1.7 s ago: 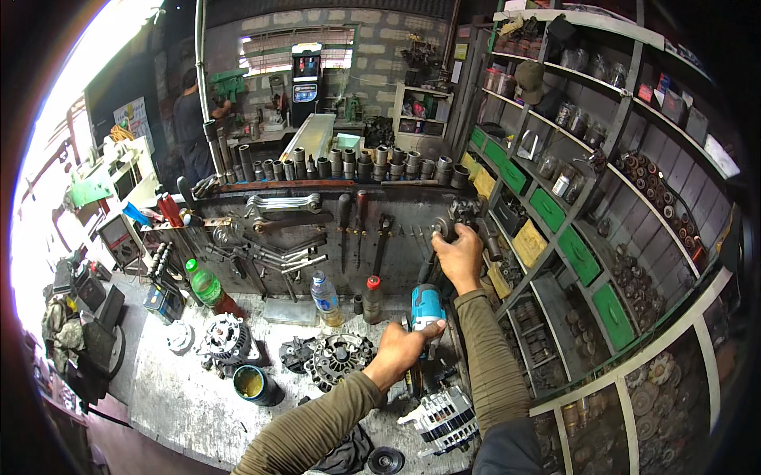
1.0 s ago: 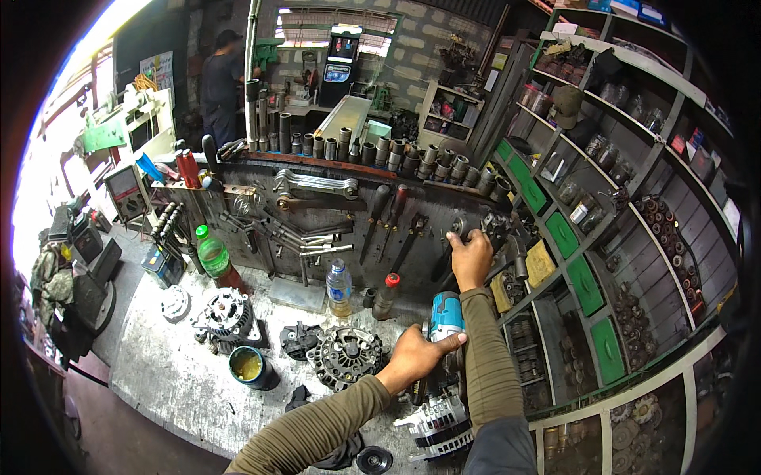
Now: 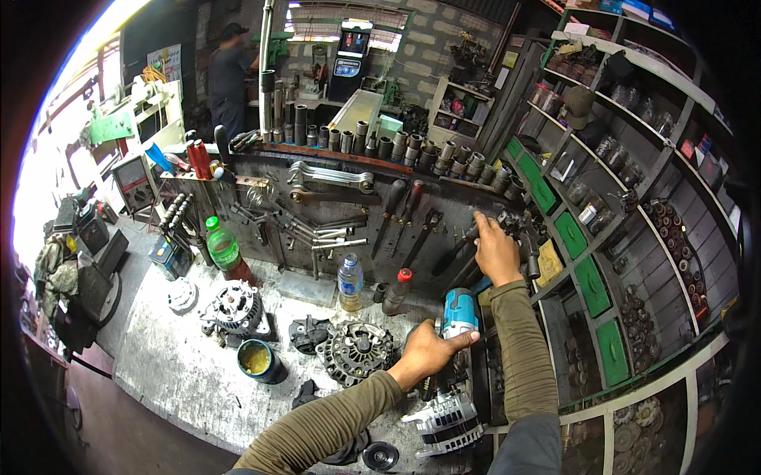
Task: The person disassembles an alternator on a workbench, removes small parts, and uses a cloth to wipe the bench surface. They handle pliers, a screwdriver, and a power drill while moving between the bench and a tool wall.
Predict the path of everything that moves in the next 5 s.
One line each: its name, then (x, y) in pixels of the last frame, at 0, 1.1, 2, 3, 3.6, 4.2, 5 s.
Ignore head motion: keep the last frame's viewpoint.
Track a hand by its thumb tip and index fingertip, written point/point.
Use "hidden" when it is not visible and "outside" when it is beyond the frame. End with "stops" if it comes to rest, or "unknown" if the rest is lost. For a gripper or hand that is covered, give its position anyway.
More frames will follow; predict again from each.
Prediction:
yellow-handled pliers: hidden hidden (223, 447) (174, 456) (159, 441) (154, 441) (149, 442)
small metal socket: hidden hidden hidden (262, 442) (231, 389) (273, 133) hidden
left hand: (475, 336)/(436, 333) (484, 328)/(448, 325) (238, 447)/(234, 443) (181, 451)/(180, 448) (167, 437)/(165, 436) (152, 437)/(154, 440) (147, 425)/(146, 424)
right hand: (478, 240)/(479, 216) (516, 354)/(517, 347) (375, 466)/(394, 436) (255, 441)/(259, 436) (229, 395)/(232, 382) (270, 136)/(277, 134) (249, 204)/(253, 197)

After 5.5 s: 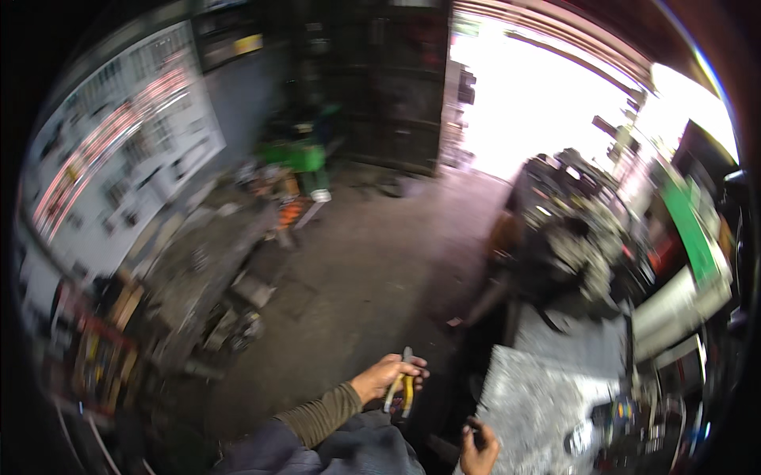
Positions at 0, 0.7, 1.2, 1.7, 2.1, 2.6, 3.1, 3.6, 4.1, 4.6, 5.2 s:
yellow-handled pliers: (402, 382) (247, 290) (193, 262) (134, 183) (122, 174) (127, 177) (128, 178) hidden hidden hidden hidden
cordless LED work light: hidden hidden hidden hidden hidden hidden hidden (623, 209) (623, 209) (623, 209) (638, 237)
left hand: (417, 369)/(424, 363) (248, 282)/(253, 285) (180, 256)/(182, 257) (133, 176)/(130, 184) (124, 168)/(121, 173) (126, 174)/(123, 179) (160, 214)/(157, 216) (273, 221)/(275, 223) (356, 241)/(357, 242) (455, 211)/(455, 213) (420, 249)/(419, 251)
right hand: (468, 429)/(471, 421) (344, 310)/(344, 308) (310, 254)/(309, 258) (301, 228)/(303, 233) (298, 250)/(298, 255) (299, 252)/(298, 255) (302, 280)/(304, 283) (335, 312)/(342, 316) (357, 356)/(359, 364) (487, 303)/(486, 313) (632, 275)/(650, 273)

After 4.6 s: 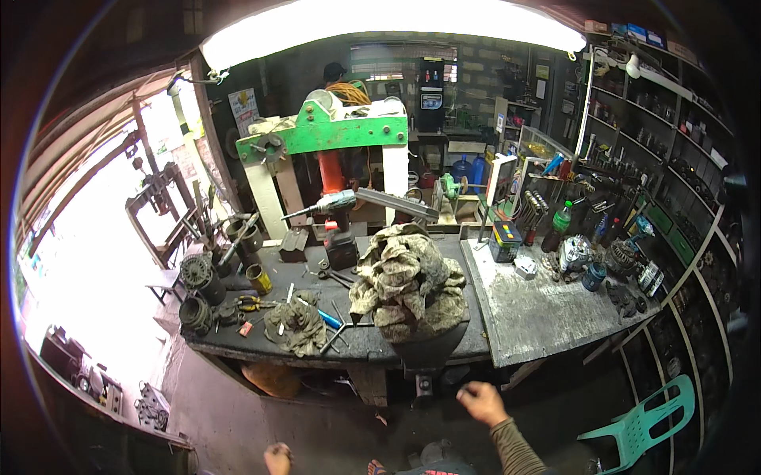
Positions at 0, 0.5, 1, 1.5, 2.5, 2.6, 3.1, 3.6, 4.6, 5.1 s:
left hand: (285, 448)/(287, 447) outside outside outside unknown
right hand: (460, 394)/(463, 392) (419, 225)/(422, 201) unknown

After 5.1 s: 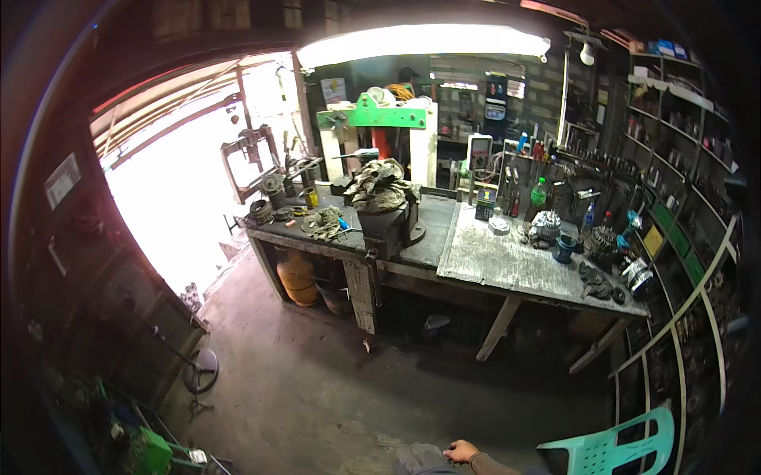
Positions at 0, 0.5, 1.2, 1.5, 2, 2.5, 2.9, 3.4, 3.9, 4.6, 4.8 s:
crumpled beige rag: (380, 178) (380, 178) (380, 178) (380, 178) (424, 173) (384, 179) (385, 141) (413, 144) (392, 199) (397, 165) (412, 128)
large stained grey rag: (380, 199) (380, 199) (380, 199) (380, 199) (380, 199) (380, 199) (380, 199) (377, 206) (397, 166) (392, 135) (394, 104)
olive-grey greasy rag: (323, 223) (323, 223) (323, 223) (323, 223) (331, 221) (333, 169) (358, 155) (395, 140) hidden hidden hidden
left hand: (306, 462)/(305, 461) (292, 419)/(294, 420) (270, 305)/(268, 305) (323, 236)/(320, 215) (334, 213)/(333, 210) (347, 159)/(345, 158) (351, 141)/(357, 137) (391, 203)/(395, 173) (368, 172)/(382, 175) (357, 180)/(371, 183) (338, 193)/(350, 197)
right hand: (444, 452)/(449, 455) (412, 413)/(418, 410) (308, 258)/(315, 261) (367, 183)/(383, 151) (418, 183)/(430, 180) (373, 183)/(397, 180) (377, 146)/(384, 139) (421, 125)/(417, 121) (424, 184)/(422, 179) (411, 150)/(416, 148) (419, 119)/(425, 117)

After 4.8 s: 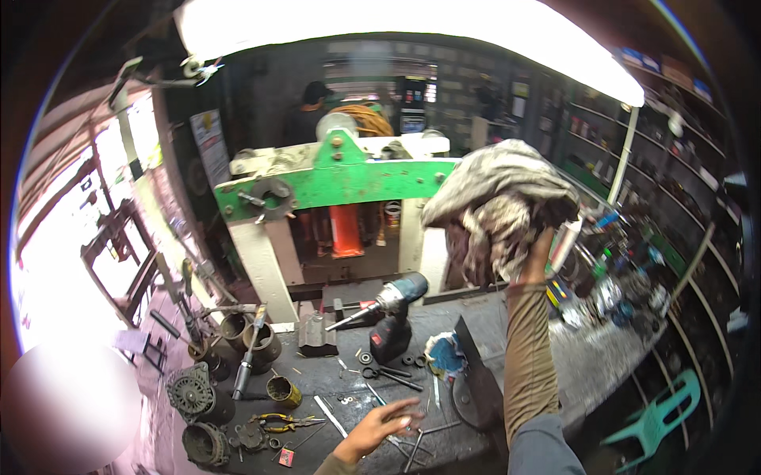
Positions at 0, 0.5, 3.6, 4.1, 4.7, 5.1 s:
crumpled beige rag: (505, 226) (417, 152) hidden hidden hidden hidden
large stained grey rag: (497, 180) (403, 142) (407, 170) stops
small metal parts: hidden hidden (347, 400) (346, 400) (329, 442) outside
left hand: (409, 421)/(415, 401) outside (112, 263)/(111, 249) (338, 402)/(343, 390) (322, 426)/(329, 434) outside
right hand: (550, 220)/(529, 204) (426, 133)/(451, 132) (353, 404)/(354, 399) (349, 402)/(351, 396) (354, 415)/(356, 411) (351, 404)/(351, 400)

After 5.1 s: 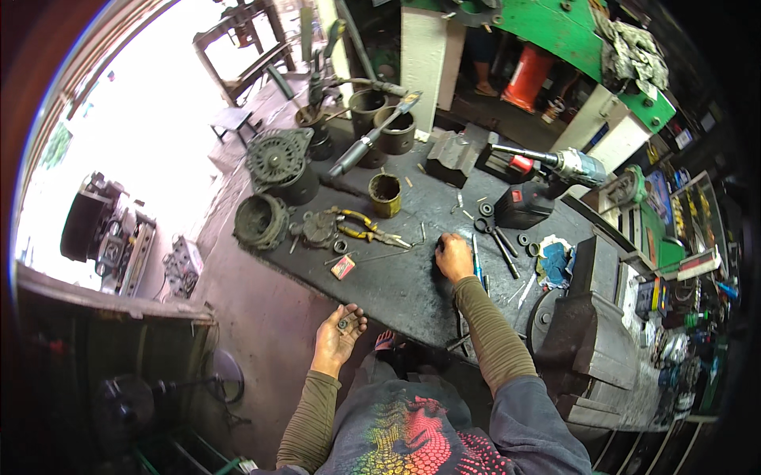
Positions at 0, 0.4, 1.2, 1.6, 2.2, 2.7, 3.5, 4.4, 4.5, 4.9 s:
small metal parts: (346, 323) (341, 358) outside outside hidden hidden hidden hidden hidden hidden
dark alternator rectifier plate: (316, 228) (316, 228) (316, 228) (316, 228) (316, 228) (316, 228) (316, 228) (326, 223) (332, 225) (304, 217)
left hand: (340, 305)/(353, 308) (327, 352)/(338, 358) outside outside outside outside (289, 465)/(293, 465) (329, 241)/(330, 213) (330, 245)/(332, 215) (296, 239)/(297, 194)
right hand: (440, 247)/(443, 244) (353, 349)/(351, 348) outside outside outside outside (420, 466)/(424, 463) (402, 392)/(405, 390) (392, 385)/(397, 383) (376, 327)/(383, 325)

